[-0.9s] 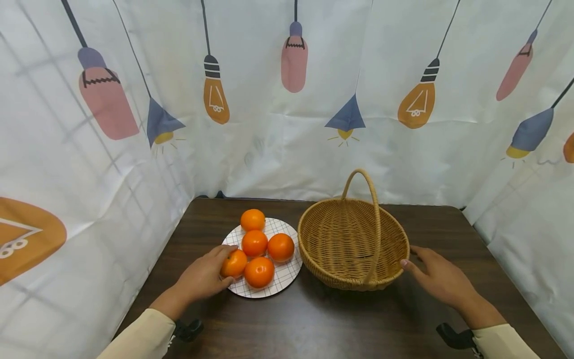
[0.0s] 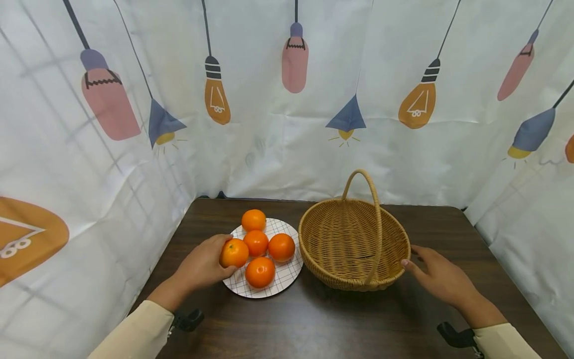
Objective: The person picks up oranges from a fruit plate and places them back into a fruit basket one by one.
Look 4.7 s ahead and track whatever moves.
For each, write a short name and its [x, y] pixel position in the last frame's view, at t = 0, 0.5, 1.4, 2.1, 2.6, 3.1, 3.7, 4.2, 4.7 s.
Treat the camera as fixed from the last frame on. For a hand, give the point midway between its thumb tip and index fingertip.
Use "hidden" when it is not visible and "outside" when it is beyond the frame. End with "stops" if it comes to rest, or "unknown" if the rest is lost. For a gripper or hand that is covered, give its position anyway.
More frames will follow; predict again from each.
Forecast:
orange: [234, 253] [246, 249] [261, 239] [279, 235] [289, 235] [301, 235] [315, 239] [352, 260] [352, 260]
left hand: [225, 256] [236, 250] [253, 240] [269, 234] [279, 233] [293, 232] [304, 234] [303, 237] [285, 240]

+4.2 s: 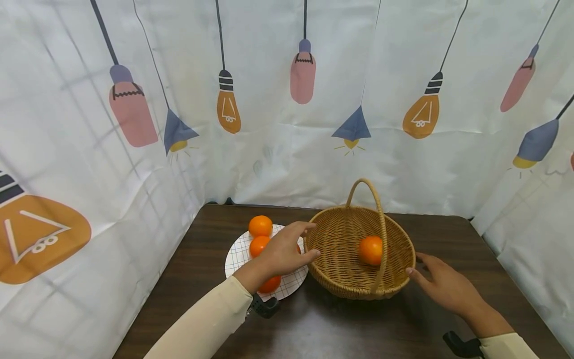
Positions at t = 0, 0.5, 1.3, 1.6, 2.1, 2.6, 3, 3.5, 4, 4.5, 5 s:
orange: [268, 279] [268, 279] [268, 279] [268, 279] [268, 279] [268, 279] [267, 276] [268, 276] [270, 272] [271, 264] [272, 260]
left hand: [309, 241] [291, 244] [262, 252] [256, 258] [251, 268] [253, 276] [257, 280] [258, 280] [258, 276] [259, 268] [262, 262]

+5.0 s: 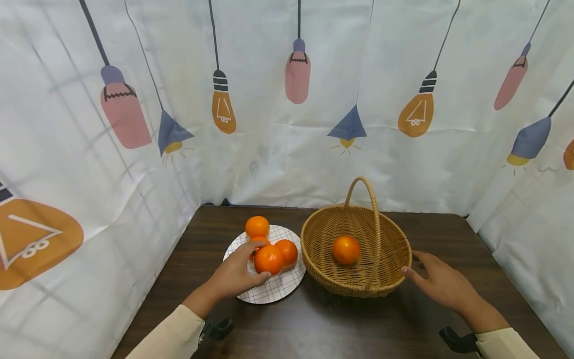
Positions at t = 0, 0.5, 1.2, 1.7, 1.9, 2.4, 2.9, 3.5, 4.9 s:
orange: [268, 260] [273, 254] [282, 249] [287, 245] [288, 243] [295, 241] [302, 239] [310, 240] [361, 267]
left hand: [258, 263] [262, 255] [271, 251] [277, 246] [278, 245] [285, 241] [291, 238] [300, 239] [291, 246]

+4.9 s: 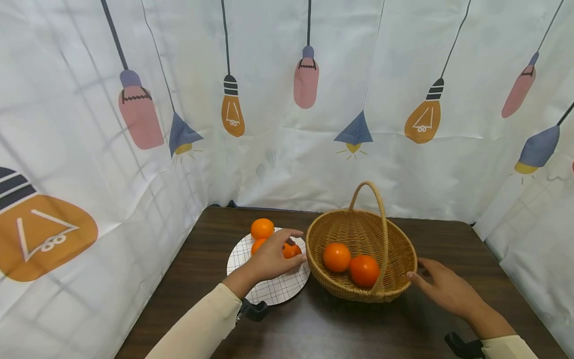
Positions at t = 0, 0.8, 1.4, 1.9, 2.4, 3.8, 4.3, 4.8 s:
left hand: [296, 248] [273, 248] [260, 251] [253, 252] [252, 252] [252, 254] [252, 254] [255, 249]

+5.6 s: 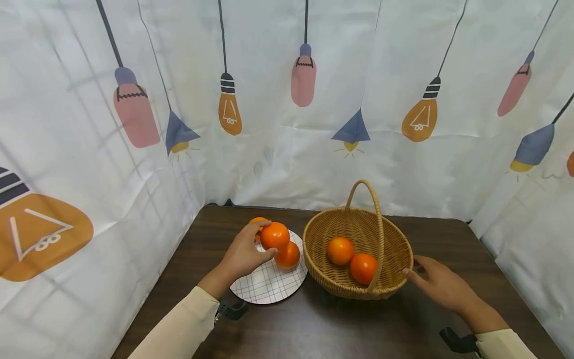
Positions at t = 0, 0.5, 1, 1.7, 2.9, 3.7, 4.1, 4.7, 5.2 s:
orange: [274, 236] [285, 233] [292, 233] [302, 235] [314, 241] [342, 268] stops
left hand: [265, 239] [274, 236] [283, 235] [291, 236] [306, 241] [295, 242] [282, 244] [272, 248] [271, 251]

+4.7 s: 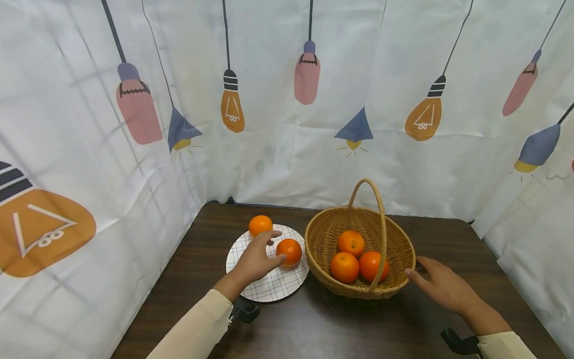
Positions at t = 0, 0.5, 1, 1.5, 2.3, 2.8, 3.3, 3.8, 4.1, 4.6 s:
orange: [289, 252] [289, 252] [289, 252] [288, 252] [288, 251] [286, 243] [286, 239] [289, 233] [290, 230] [296, 227]
left hand: [274, 247] [273, 250] [276, 252] [279, 253] [278, 253] [277, 245] [277, 240] [280, 233] [281, 230] [287, 226]

